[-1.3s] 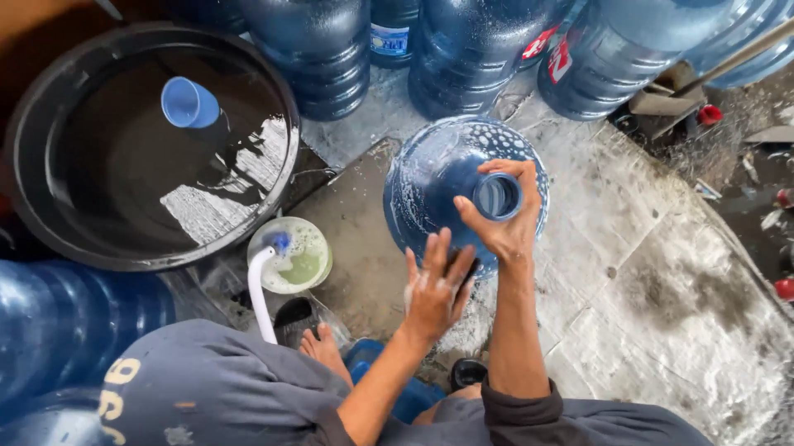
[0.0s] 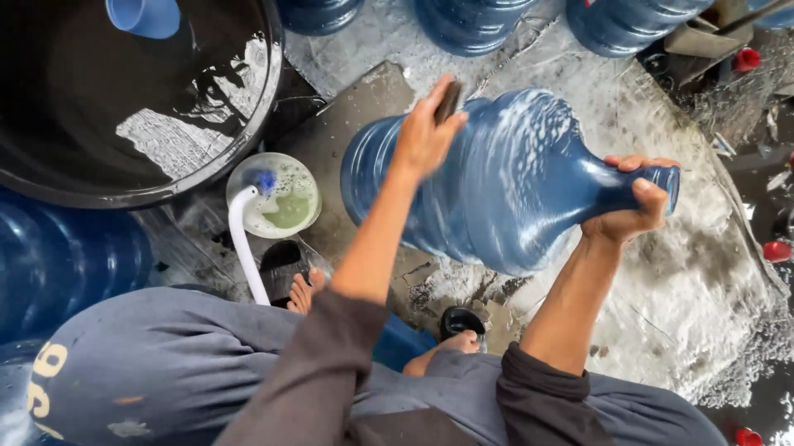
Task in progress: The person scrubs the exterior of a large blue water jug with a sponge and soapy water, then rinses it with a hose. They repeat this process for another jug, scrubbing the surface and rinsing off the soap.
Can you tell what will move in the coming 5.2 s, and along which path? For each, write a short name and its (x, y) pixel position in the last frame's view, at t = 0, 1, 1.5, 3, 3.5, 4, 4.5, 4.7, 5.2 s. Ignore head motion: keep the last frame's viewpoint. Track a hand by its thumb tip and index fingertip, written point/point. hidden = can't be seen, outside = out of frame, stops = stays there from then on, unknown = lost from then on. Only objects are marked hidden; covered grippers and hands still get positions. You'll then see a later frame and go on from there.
large blue soapy water jug: (496, 181) (491, 182) (497, 176) (492, 181) (459, 127) (450, 122) (463, 142) (460, 150) (460, 150)
dark scrubbing sponge: (448, 100) (413, 151) (419, 218) (438, 128) (293, 135) (280, 220) (280, 220) (280, 220) hidden
long white bottle brush with blue bristles: (242, 248) (242, 248) (242, 248) (242, 248) (242, 248) (254, 270) (252, 272) (421, 350) hidden
left hand: (461, 119)/(440, 76) (433, 157)/(414, 116) (426, 212)/(401, 173) (448, 138)/(431, 99) (293, 162)/(294, 114) (268, 274)/(246, 263) (261, 250)/(249, 231) (309, 50)/(281, 28) outside
right hand: (639, 182)/(642, 170) (647, 176)/(640, 166) (653, 161)/(669, 165) (627, 153)/(650, 155) (503, 81)/(548, 64) (448, 67)/(491, 43) (523, 95)/(501, 35) (553, 83)/(512, 29) (552, 61)/(514, 15)

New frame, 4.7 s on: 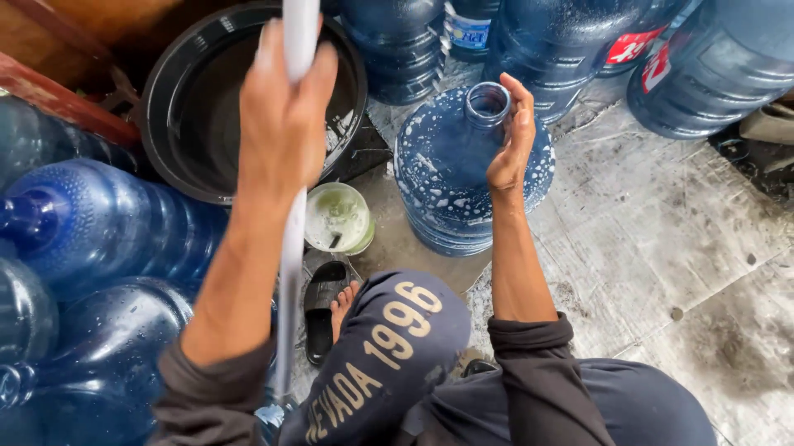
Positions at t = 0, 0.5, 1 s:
long white bottle brush with blue bristles: (298, 124) (194, 135) (239, 95)
left hand: (325, 55)/(319, 49) (352, 34)/(337, 19) (385, 97)/(356, 81)
right hand: (526, 110)/(505, 77) (537, 100)/(517, 72) (466, 9)/outside

